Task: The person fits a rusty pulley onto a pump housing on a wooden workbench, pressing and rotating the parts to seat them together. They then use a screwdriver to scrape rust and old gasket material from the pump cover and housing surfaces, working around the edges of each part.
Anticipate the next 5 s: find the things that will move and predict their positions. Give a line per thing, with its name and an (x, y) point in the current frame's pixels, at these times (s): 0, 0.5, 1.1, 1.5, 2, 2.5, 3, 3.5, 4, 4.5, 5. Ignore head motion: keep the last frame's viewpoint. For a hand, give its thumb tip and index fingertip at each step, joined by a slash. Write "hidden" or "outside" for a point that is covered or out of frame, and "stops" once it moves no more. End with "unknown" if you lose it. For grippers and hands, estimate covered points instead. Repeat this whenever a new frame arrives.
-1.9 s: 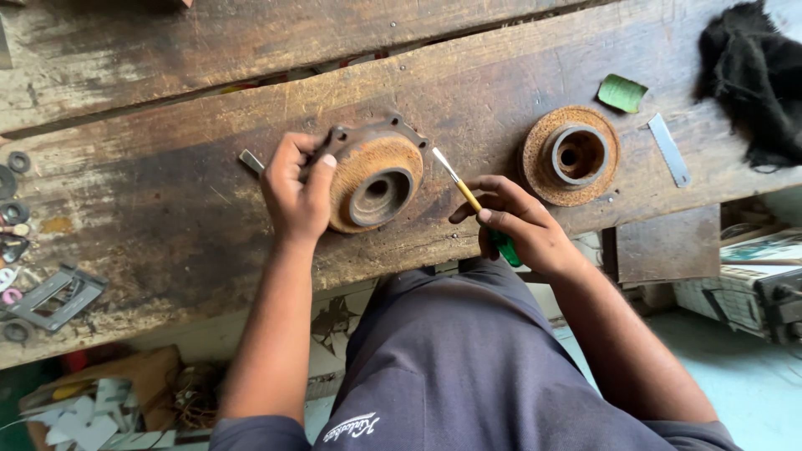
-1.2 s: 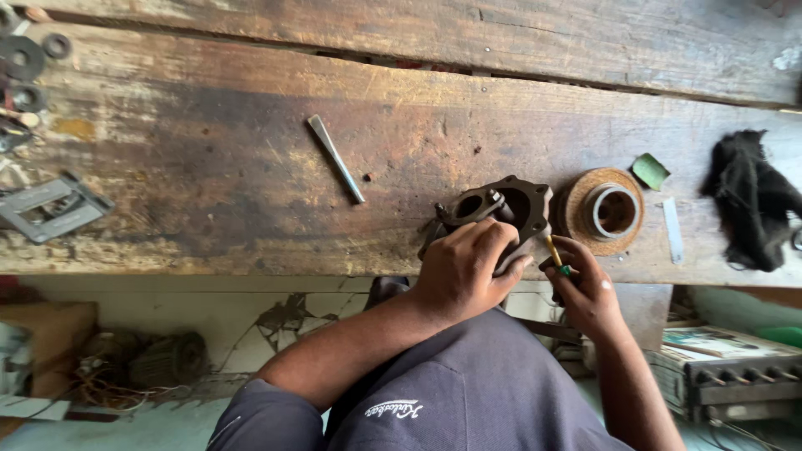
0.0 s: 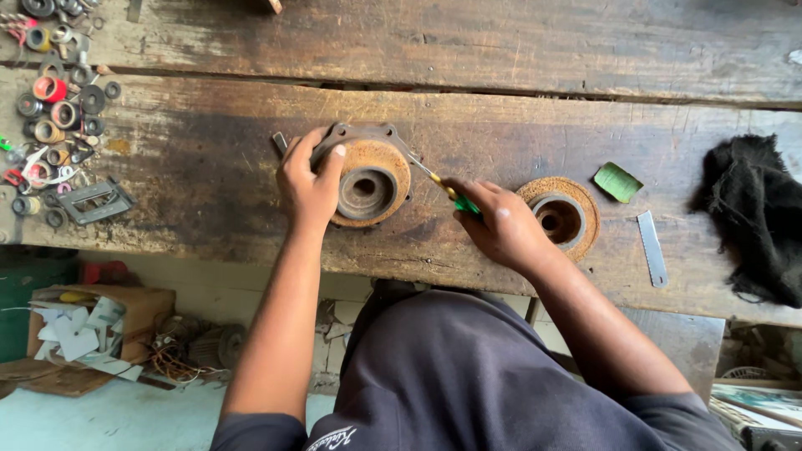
rusty pump housing with bolt-hole flange: (363, 177) (385, 196) (394, 198) (397, 190) (399, 190) (399, 188) (400, 191) stops
green-handled screwdriver with yellow shaft: (445, 187) (466, 209) (454, 202) (432, 200) stops
left hand: (340, 143)/(327, 124) (387, 178)/(354, 178) (413, 185)/(414, 164) (420, 189)/(399, 163) (419, 194)/(402, 168) (421, 196)/(402, 168) (419, 196)/(405, 167) (420, 202)/(404, 171) (420, 204)/(404, 171) (419, 205)/(402, 177) (417, 203)/(399, 182)
right hand: (457, 213)/(446, 178) (480, 237)/(463, 196) (476, 238)/(458, 198) (447, 239)/(438, 199) (470, 248)/(444, 201) (471, 250)/(444, 201) (469, 256)/(442, 203) (458, 252)/(446, 204) (457, 253)/(447, 203) (460, 252)/(447, 206) (453, 254)/(443, 202)

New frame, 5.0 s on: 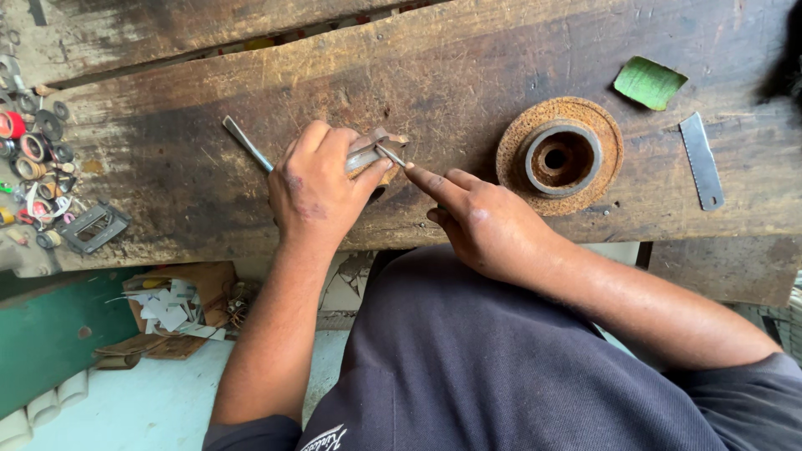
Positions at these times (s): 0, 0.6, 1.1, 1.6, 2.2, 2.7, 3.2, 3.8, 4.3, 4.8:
rusty pump housing with bolt-hole flange: (361, 163) (361, 161) (358, 166) (364, 161) (370, 158) (380, 158) (383, 156) (370, 155) (346, 161) (373, 149)
green-handled screwdriver with yellow shaft: (405, 165) (420, 165) (411, 166) (409, 163) (416, 163) (416, 163) (428, 168) (449, 182) (400, 148) (413, 166)
left hand: (387, 165)/(357, 146) (389, 163)/(354, 148) (381, 155)/(344, 139) (388, 158)/(350, 148) (400, 160)/(358, 143) (405, 162)/(363, 147) (407, 166)/(365, 150) (400, 156)/(358, 142) (375, 144)/(340, 123) (393, 139)/(359, 131)
right hand: (436, 221)/(410, 162) (451, 219)/(429, 161) (458, 222)/(422, 163) (460, 214)/(419, 159) (470, 218)/(422, 162) (471, 216)/(421, 160) (465, 208)/(419, 161) (460, 212)/(434, 158) (425, 194)/(404, 144) (425, 206)/(421, 168)

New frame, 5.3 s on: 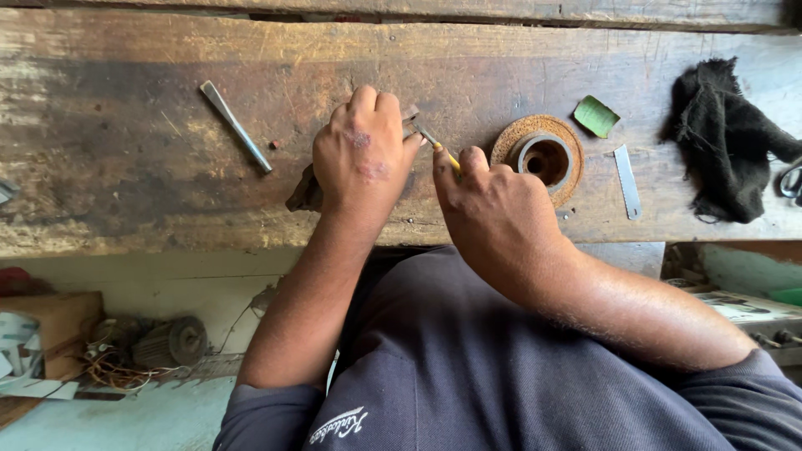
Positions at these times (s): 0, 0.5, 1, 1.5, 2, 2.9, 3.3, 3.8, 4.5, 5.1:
rusty pump housing with bolt-hole flange: (403, 128) (407, 130) (411, 128) (414, 128) (423, 133) (398, 138) (400, 138) (417, 139) (393, 138) (391, 139)
left hand: (415, 140)/(386, 118) (416, 140)/(386, 120) (413, 135)/(389, 120) (415, 134)/(393, 121) (422, 137)/(401, 130) (416, 145)/(382, 122) (417, 147)/(384, 125) (424, 153)/(395, 136) (411, 146)/(375, 123) (408, 144)/(379, 125)
right hand: (465, 200)/(452, 151) (470, 210)/(452, 150) (469, 206)/(453, 151) (475, 207)/(455, 150) (483, 184)/(474, 158) (474, 196)/(459, 156) (472, 193)/(455, 152) (481, 196)/(471, 166) (473, 196)/(465, 153) (469, 195)/(450, 153)

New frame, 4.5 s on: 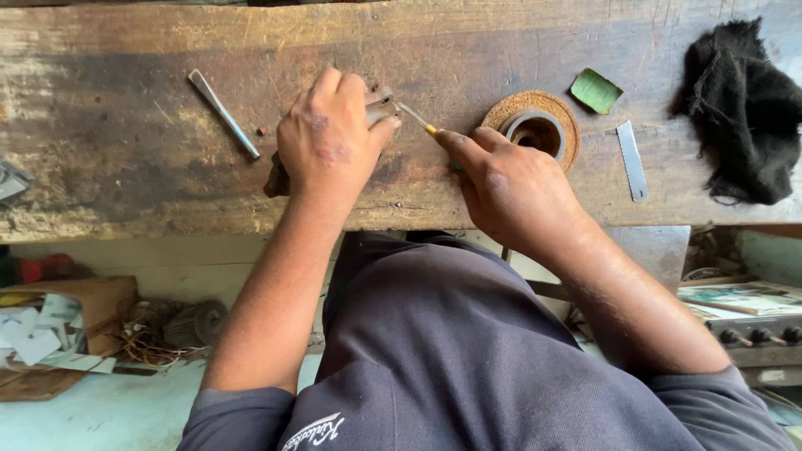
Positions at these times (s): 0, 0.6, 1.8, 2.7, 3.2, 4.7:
rusty pump housing with bolt-hole flange: (375, 118) (371, 118) (379, 116) (391, 124) (392, 126) (362, 127)
green-handled screwdriver with yellow shaft: (435, 133) (418, 134) (467, 157) (444, 139) (438, 147) (419, 140)
left hand: (395, 127)/(355, 103) (389, 124)/(356, 104) (397, 126)/(360, 104) (404, 138)/(371, 117) (404, 141)/(373, 120) (385, 132)/(352, 108)
right hand: (450, 175)/(440, 130) (448, 174)/(427, 130) (478, 185)/(476, 151) (479, 183)/(446, 137) (473, 189)/(439, 146) (454, 187)/(423, 136)

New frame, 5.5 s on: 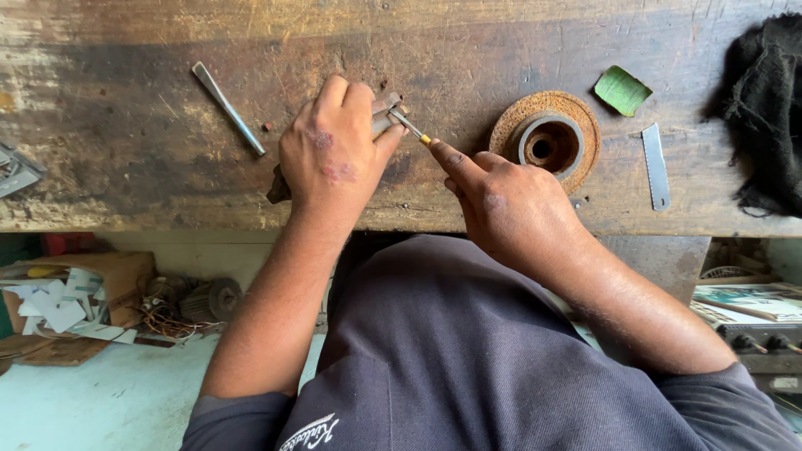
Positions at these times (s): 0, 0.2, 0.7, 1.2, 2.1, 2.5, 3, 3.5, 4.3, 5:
rusty pump housing with bolt-hole flange: (378, 124) (380, 122) (390, 126) (391, 125) (399, 125) (402, 126) (393, 122) (337, 120) (297, 112) (292, 113)
green-handled screwdriver with yellow shaft: (427, 140) (428, 142) (433, 143) (432, 141) (433, 137) (432, 137) (413, 124) (468, 176) (447, 158) (445, 161)
left hand: (399, 132)/(362, 113) (400, 133)/(363, 114) (406, 138)/(369, 119) (406, 137)/(370, 119) (413, 139)/(377, 122) (416, 139)/(378, 123) (406, 132)/(375, 112) (375, 93)/(343, 73) (266, 45)/(275, 39) (274, 30)/(276, 35)
right hand: (452, 185)/(437, 138) (451, 185)/(437, 138) (461, 185)/(444, 139) (459, 184)/(442, 137) (483, 173)/(442, 134) (480, 178)/(440, 138) (436, 173)/(422, 124) (471, 208)/(467, 161) (453, 189)/(446, 143) (465, 203)/(444, 177)

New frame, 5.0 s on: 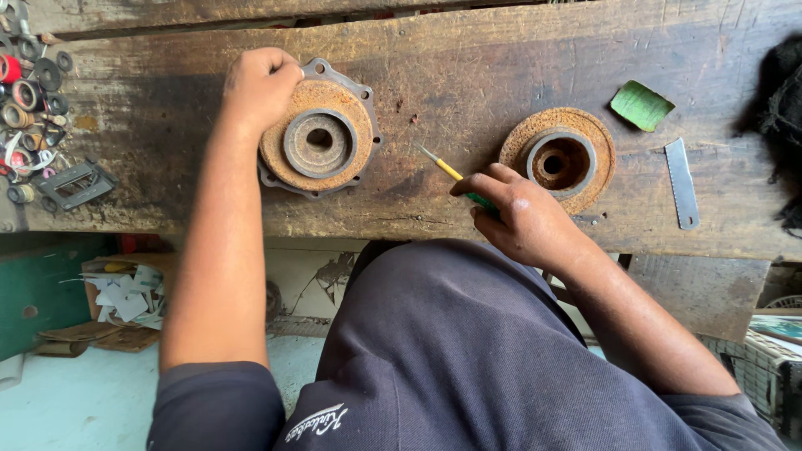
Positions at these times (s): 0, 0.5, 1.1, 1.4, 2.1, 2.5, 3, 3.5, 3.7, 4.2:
rusty pump housing with bolt-hole flange: (318, 132) (317, 143) (319, 147) (319, 148) (318, 153) stops
green-handled screwdriver with yellow shaft: (456, 177) (444, 216) (444, 234) (434, 228) (396, 225) (385, 218) (391, 227) (398, 222) (394, 217) (403, 223)
left hand: (303, 60)/(306, 64) (295, 75)/(299, 80) (300, 76)/(303, 91) (286, 90)/(295, 85) (295, 240)/(317, 153) (309, 212)/(318, 159) (315, 222)/(318, 158) (314, 217)/(318, 160) (314, 217)/(316, 160) (314, 225)/(318, 161)
right hand: (475, 217)/(455, 192) (465, 242)/(449, 211) (457, 255)/(447, 225) (439, 248)/(440, 221) (401, 263)/(403, 229) (391, 250)/(394, 228) (385, 260)/(395, 232) (410, 257)/(406, 228) stops

